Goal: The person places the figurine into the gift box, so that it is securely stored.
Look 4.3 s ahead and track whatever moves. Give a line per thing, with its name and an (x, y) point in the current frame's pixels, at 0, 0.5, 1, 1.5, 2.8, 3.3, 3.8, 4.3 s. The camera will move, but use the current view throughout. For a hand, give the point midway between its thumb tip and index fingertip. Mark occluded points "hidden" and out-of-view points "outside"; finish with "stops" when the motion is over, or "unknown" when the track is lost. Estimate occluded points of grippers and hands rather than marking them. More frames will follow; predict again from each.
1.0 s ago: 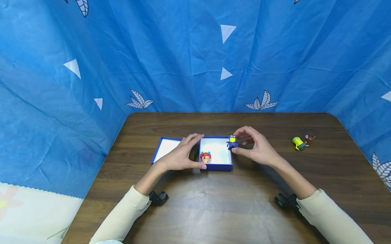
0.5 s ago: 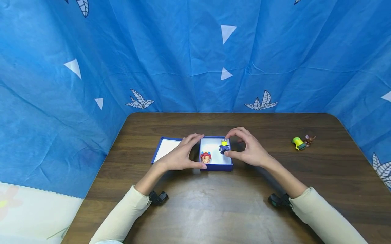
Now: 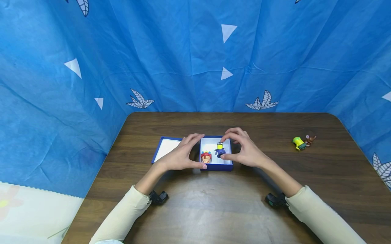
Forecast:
yellow minion figurine in dark blue outfit: (220, 150) (218, 154) (215, 157) stops
right hand: (221, 150) (219, 154) (217, 158) (219, 160) (218, 155) (225, 148) (236, 145) (249, 145)

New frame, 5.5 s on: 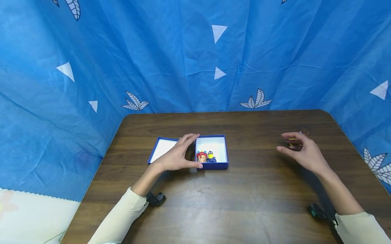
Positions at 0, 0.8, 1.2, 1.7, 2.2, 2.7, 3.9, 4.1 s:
brown mouse figurine: (302, 136) (302, 136) (302, 136) (302, 136) (303, 136) (305, 133) (302, 128) (301, 128)
right hand: (283, 142) (308, 134) (305, 134) (303, 136) (304, 136) (307, 134) (303, 130) (302, 131)

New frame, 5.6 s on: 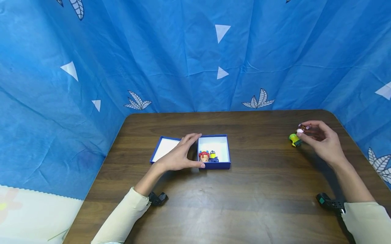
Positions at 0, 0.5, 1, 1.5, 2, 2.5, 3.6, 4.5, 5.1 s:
brown mouse figurine: (301, 129) (297, 129) (292, 129) (283, 132) (277, 133) (271, 135) (255, 137) (241, 140) (232, 142)
right hand: (304, 130) (300, 131) (296, 132) (286, 134) (280, 136) (273, 137) (256, 139) (242, 142) (233, 144)

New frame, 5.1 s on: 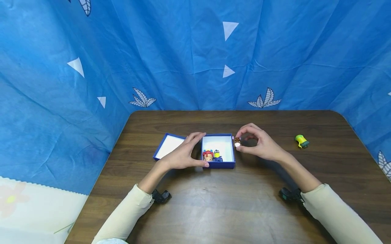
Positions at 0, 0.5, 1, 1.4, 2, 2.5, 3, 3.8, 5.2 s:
brown mouse figurine: (237, 142) (227, 145) (226, 148) (226, 150) (226, 154) (227, 156) stops
right hand: (238, 144) (228, 147) (226, 150) (226, 152) (225, 155) (227, 158) (225, 155) (251, 143) (301, 141)

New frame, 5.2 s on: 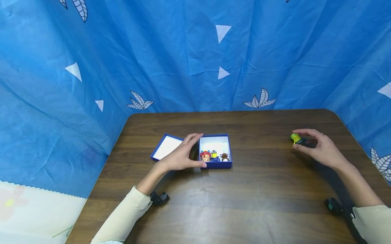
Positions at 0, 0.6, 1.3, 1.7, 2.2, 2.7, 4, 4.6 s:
yellow minion figurine in green overalls: (297, 139) (297, 140) (297, 139) (297, 140) (297, 139) (297, 135) (294, 130) (290, 130)
right hand: (296, 140) (295, 140) (295, 140) (296, 140) (297, 140) (297, 134) (298, 130) (295, 130)

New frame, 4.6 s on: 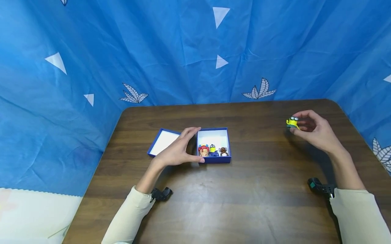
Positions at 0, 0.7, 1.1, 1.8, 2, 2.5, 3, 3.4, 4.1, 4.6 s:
yellow minion figurine in green overalls: (293, 123) (288, 123) (283, 124) (273, 126) (272, 126) (268, 127) (264, 130) (259, 130) (250, 131) (242, 134)
right hand: (296, 123) (291, 123) (286, 124) (276, 126) (274, 127) (271, 127) (266, 130) (260, 130) (250, 132) (244, 135)

